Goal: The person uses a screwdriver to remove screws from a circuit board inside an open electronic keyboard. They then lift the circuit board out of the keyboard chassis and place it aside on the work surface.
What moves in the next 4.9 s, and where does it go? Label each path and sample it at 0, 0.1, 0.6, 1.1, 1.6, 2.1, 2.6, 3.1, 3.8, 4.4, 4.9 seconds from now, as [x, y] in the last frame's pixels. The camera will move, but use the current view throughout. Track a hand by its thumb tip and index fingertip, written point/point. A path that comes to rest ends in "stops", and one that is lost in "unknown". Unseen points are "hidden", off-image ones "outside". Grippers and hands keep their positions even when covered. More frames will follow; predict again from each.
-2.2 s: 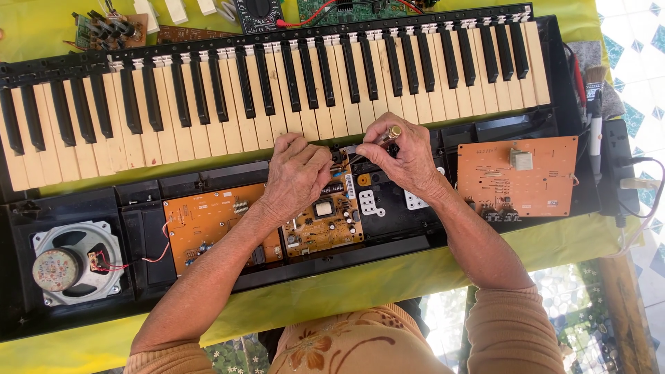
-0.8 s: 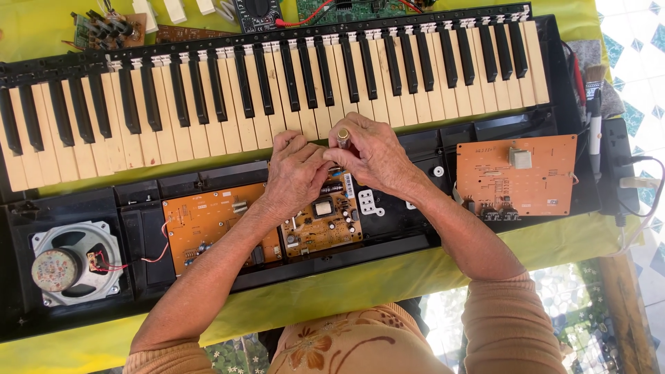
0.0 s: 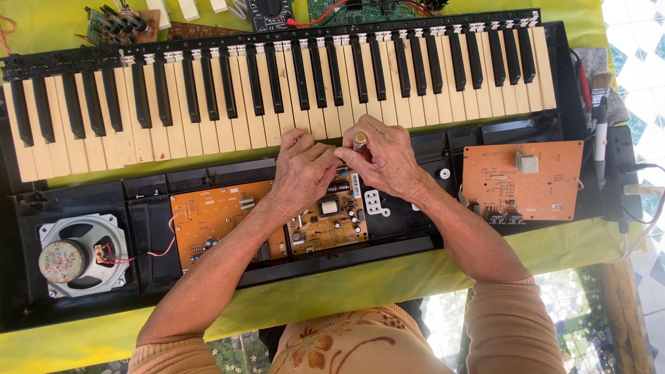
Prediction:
screwdriver with clear handle and yellow cap: [357, 145] [363, 143] [369, 137] [372, 123] stops
left hand: [336, 158]/[334, 161] [337, 161]/[332, 163] [336, 159]/[330, 164] [337, 158]/[333, 164] [340, 160]/[333, 164] [343, 161]/[340, 169] [352, 165]/[346, 174] [344, 165]/[341, 170] [340, 159]/[337, 166] [340, 158]/[333, 166] [341, 162]/[331, 170]
right hand: [338, 148]/[346, 148] [343, 140]/[352, 142] [346, 135]/[356, 135] [353, 121]/[362, 122] stops

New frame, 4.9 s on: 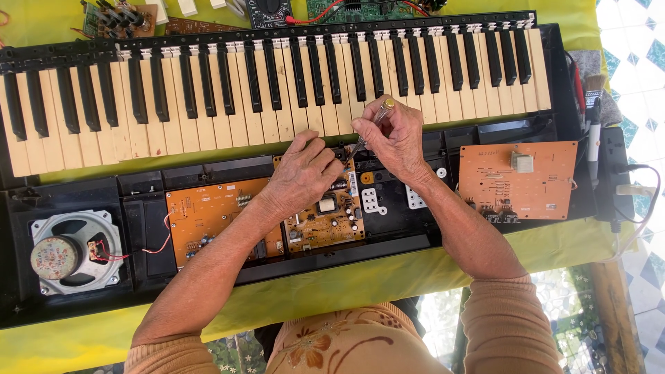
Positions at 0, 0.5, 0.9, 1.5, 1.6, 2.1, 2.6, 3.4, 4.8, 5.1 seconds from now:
screwdriver with clear handle and yellow cap: [375, 122] [379, 144] [386, 158] [384, 180] [383, 179] [388, 140] [388, 137] [387, 139] [378, 155] [362, 166]
left hand: [339, 159]/[329, 167] [340, 159]/[333, 164] [339, 159]/[332, 165] [337, 158]/[327, 167] [335, 159]/[326, 167] [334, 160]/[329, 166] [320, 162]/[318, 166] [315, 163]/[317, 169] [303, 161]/[303, 168] [305, 163]/[303, 169]
right hand: [354, 118]/[364, 122] [354, 159]/[359, 153] [353, 167]/[369, 165] [355, 200]/[373, 189] [354, 201]/[369, 189] [358, 139]/[373, 145] [366, 139]/[374, 142] [363, 140]/[375, 142] [354, 153]/[366, 156] [334, 167]/[347, 170]

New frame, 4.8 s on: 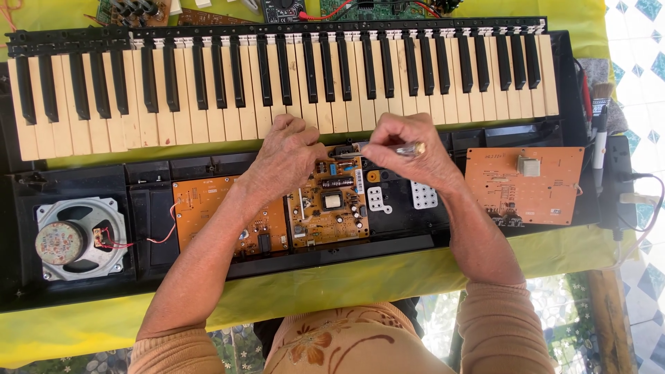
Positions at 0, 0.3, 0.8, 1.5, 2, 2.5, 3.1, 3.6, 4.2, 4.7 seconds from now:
screwdriver with clear handle and yellow cap: [389, 152] [372, 163] [368, 167] [342, 150] [355, 134] [373, 120] [372, 121] [353, 140] [347, 150] [348, 152]
right hand: [365, 149]/[377, 152] [344, 163]/[357, 166] [340, 163]/[356, 169] [316, 143]/[332, 151] [329, 145]/[339, 140] [351, 130]/[364, 126] [353, 125]/[364, 123] [330, 154]/[334, 142] [331, 162]/[335, 154] [331, 165]/[337, 158]

